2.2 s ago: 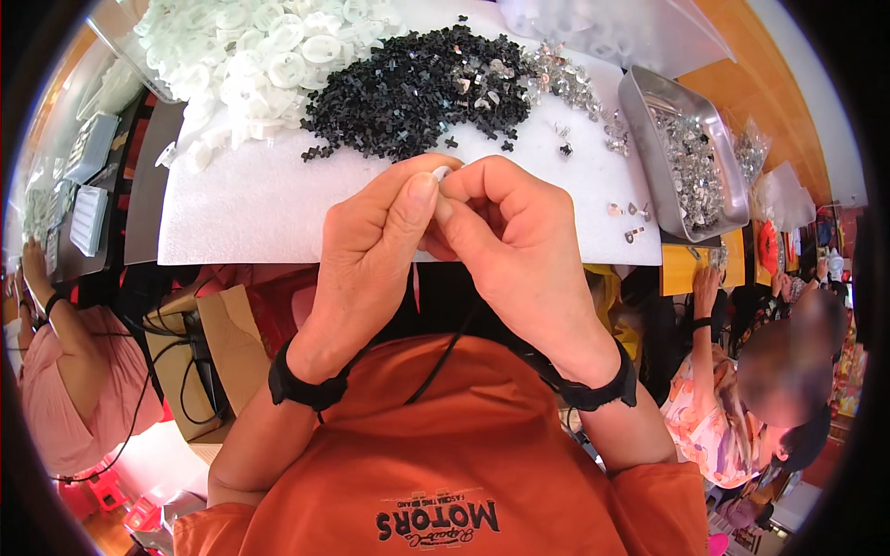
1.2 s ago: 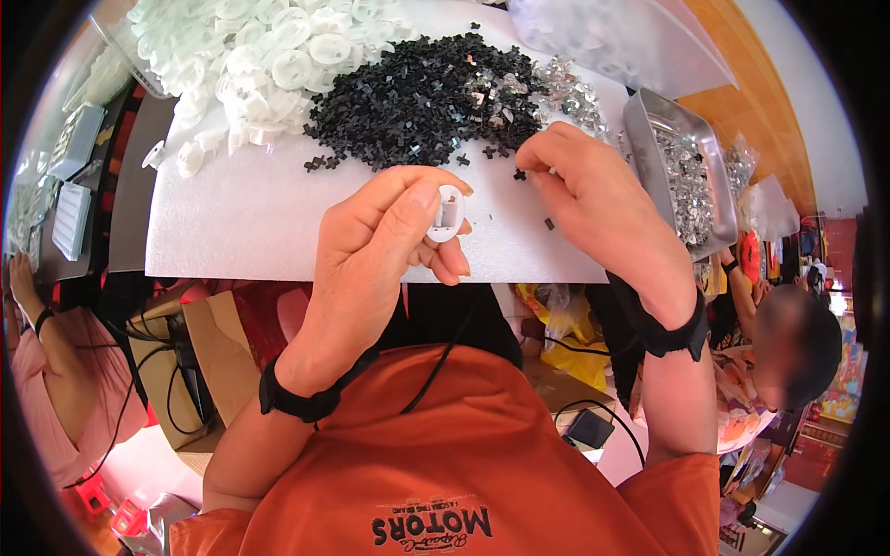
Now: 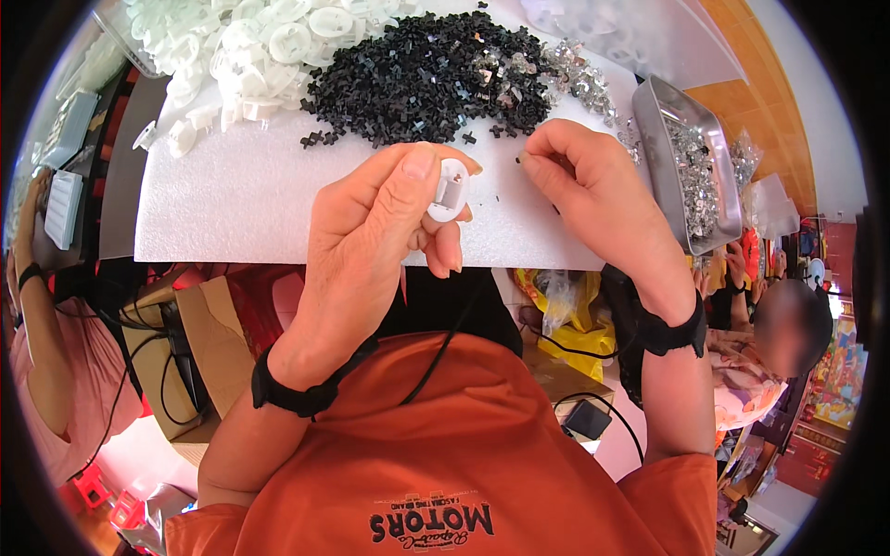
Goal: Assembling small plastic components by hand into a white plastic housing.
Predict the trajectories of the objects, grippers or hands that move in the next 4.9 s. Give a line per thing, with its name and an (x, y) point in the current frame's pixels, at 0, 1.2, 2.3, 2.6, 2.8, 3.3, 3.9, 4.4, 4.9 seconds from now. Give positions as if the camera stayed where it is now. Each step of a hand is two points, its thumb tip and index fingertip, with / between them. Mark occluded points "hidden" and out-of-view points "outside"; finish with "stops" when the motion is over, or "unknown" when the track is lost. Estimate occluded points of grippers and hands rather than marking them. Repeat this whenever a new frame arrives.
white round plastic housing: (446, 190) (470, 179) (465, 185) (460, 186) (461, 185) (455, 188) (465, 214) (464, 198) (476, 208)
small black cross-shaped piece: (519, 158) hidden (479, 161) (470, 164) (464, 164) (451, 168) (456, 180) (460, 188) (473, 199)
left hand: (412, 151)/(469, 170) (443, 140)/(486, 165) (432, 125)/(466, 201) (428, 123)/(463, 198) (426, 125)/(466, 195) (426, 130)/(462, 199) (446, 157)/(475, 211) (442, 166)/(480, 173) (458, 200)/(489, 187)
right hand: (532, 162)/(541, 161) (548, 158)/(554, 155) (493, 164)/(492, 169) (488, 170)/(490, 168) (486, 169)/(495, 173) (476, 179)/(483, 175) (478, 186)/(479, 172) (484, 199)/(506, 216) (492, 200)/(509, 222)

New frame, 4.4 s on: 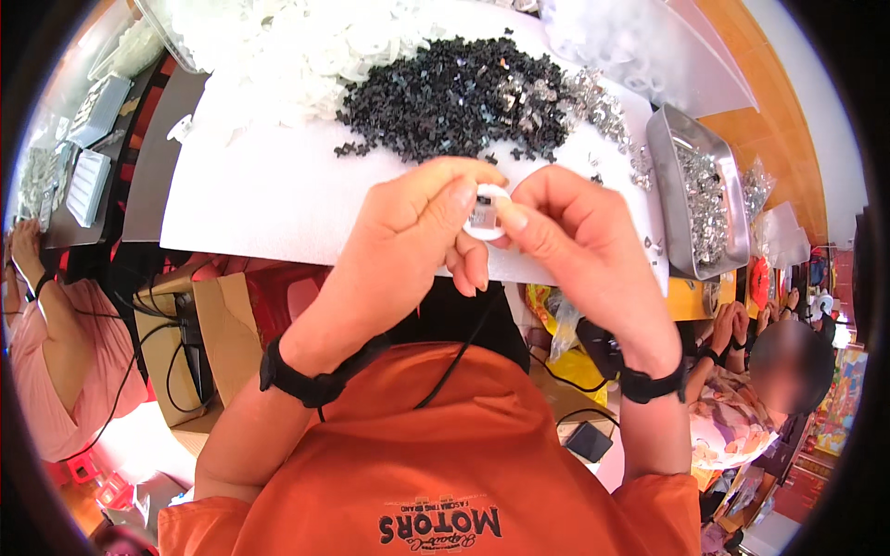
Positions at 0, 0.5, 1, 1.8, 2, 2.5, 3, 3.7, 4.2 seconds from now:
white round plastic housing: (485, 211) (496, 222) (503, 219) (495, 192) (493, 191) (484, 187) (494, 200) hidden hidden
small black cross-shaped piece: (484, 200) (494, 213) (501, 211) hidden hidden hidden hidden hidden hidden
left hand: (468, 180)/(501, 189) (480, 212)/(509, 203) (487, 213)/(514, 209) (480, 207)/(500, 170) (480, 207)/(500, 174) (476, 201)/(492, 168) (463, 201)/(494, 180) (488, 213)/(488, 167) (496, 221)/(510, 205)
right hand: (504, 213)/(523, 230) (511, 215)/(526, 236) (515, 211)/(526, 230) (514, 209)/(520, 198) (510, 207)/(517, 195) (503, 201)/(514, 194) (500, 207)/(519, 201) (659, 62)/(661, 89) (488, 28)/(468, 7)

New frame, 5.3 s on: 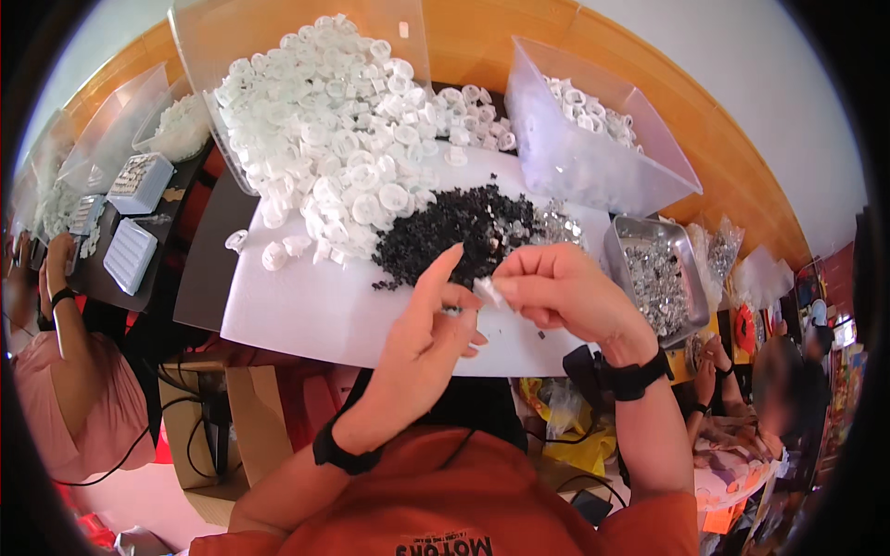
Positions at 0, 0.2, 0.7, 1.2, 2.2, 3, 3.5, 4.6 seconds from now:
white round plastic housing: (488, 292) (496, 324) (513, 332) (501, 323) (494, 324) (491, 320) (491, 316) (463, 308)
small silver metal contact: (556, 278) (556, 278) (556, 278) (556, 278) (492, 325) (487, 321) hidden (460, 309)
left hand: (470, 313)/(460, 258) (487, 322)/(499, 301) (501, 332)/(513, 318) (490, 318)/(506, 307) (480, 315)/(501, 311) (478, 312)/(498, 304) (480, 323)/(493, 301) (449, 309)/(466, 292)
right hand: (500, 285)/(505, 299) (511, 308)/(509, 327) (533, 326)/(531, 339) (575, 284)/(576, 276) (508, 330)/(510, 334) (508, 341)/(507, 337) (496, 328)/(497, 333) (533, 310)/(529, 305)

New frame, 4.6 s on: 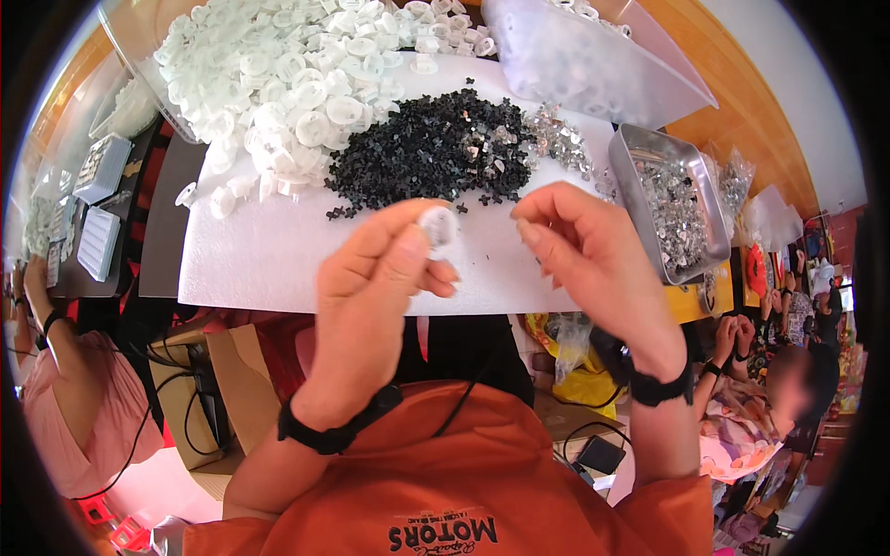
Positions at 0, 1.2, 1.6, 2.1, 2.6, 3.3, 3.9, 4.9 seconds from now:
white round plastic housing: (437, 229) (393, 240) (405, 247) (423, 250) (424, 253) (443, 252) (449, 264) (444, 263)
small silver metal contact: (435, 232) (389, 241) (400, 247) (418, 250) (420, 253) (439, 251) (446, 264) hidden
small black cross-shaped piece: hidden (476, 230) (490, 229) (488, 237) (502, 226) (481, 235) (454, 247) (454, 258)
left hand: (416, 232)/(440, 210) (355, 231)/(394, 214) (367, 235)/(409, 221) (382, 226)/(433, 230) (386, 229)/(434, 234) (399, 223)/(450, 235) (418, 209)/(438, 278) (414, 214)/(444, 278)
right hand: (529, 230)/(524, 225) (495, 228)/(492, 224) (500, 226)/(499, 236) (495, 233)/(498, 236) (529, 223)/(517, 209) (523, 233)/(529, 229) (467, 243)/(471, 249) (451, 249)/(460, 225)

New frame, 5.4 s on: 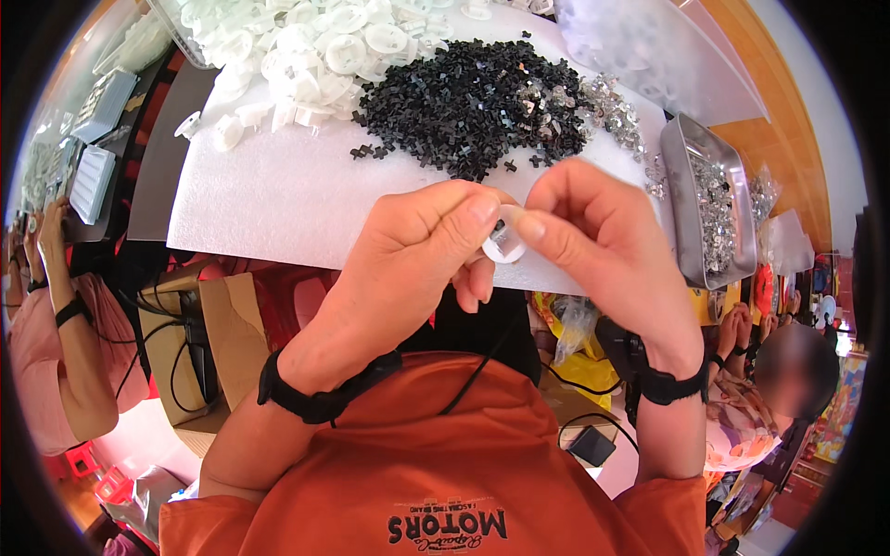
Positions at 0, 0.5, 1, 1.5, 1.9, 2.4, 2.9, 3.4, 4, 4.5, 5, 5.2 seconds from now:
left hand: (481, 189)/(510, 217) (489, 233)/(519, 210) (482, 236)/(516, 219) (500, 229)/(517, 220) (487, 233)/(524, 225) (481, 234)/(520, 222) (496, 230)/(522, 226) (487, 234)/(513, 220) (485, 239)/(515, 228) (499, 223)/(522, 221) stops
right hand: (516, 226)/(534, 217) (521, 230)/(539, 243) (518, 233)/(527, 242) (516, 233)/(526, 244) (521, 230)/(528, 239) (520, 231)/(525, 240) (514, 233)/(521, 242) (512, 232)/(518, 238) (519, 228)/(522, 242) (514, 224)/(519, 237) (516, 224)/(522, 235) (516, 218)/(525, 230)

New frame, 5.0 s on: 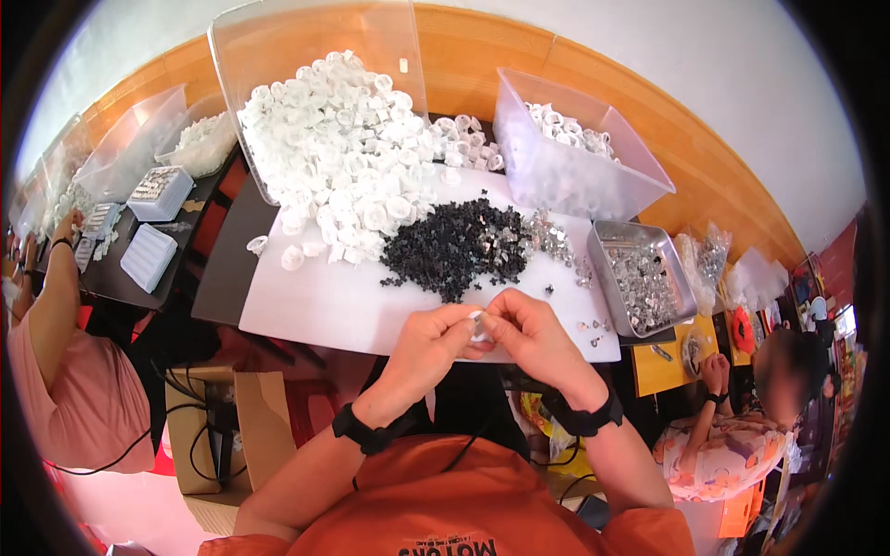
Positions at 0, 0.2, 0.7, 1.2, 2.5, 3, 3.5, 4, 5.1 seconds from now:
white round plastic housing: hidden hidden hidden hidden (465, 259) (485, 287) (497, 302) (496, 321) (489, 307)
left hand: (475, 321)/(492, 317) (473, 318)/(493, 313) (478, 318)/(487, 304) (476, 322)/(482, 311) (451, 267)/(474, 272) (472, 284)/(487, 281) (482, 302)/(498, 284) (485, 308)/(497, 292) (480, 320)/(488, 294)
right hand: (487, 319)/(492, 326) (486, 314)/(494, 322) (491, 315)/(500, 319) (517, 137)/(509, 130) (494, 281)/(490, 269) (512, 318)/(496, 292) (514, 304)/(509, 311) (509, 305)/(507, 312) (491, 317)/(491, 307)

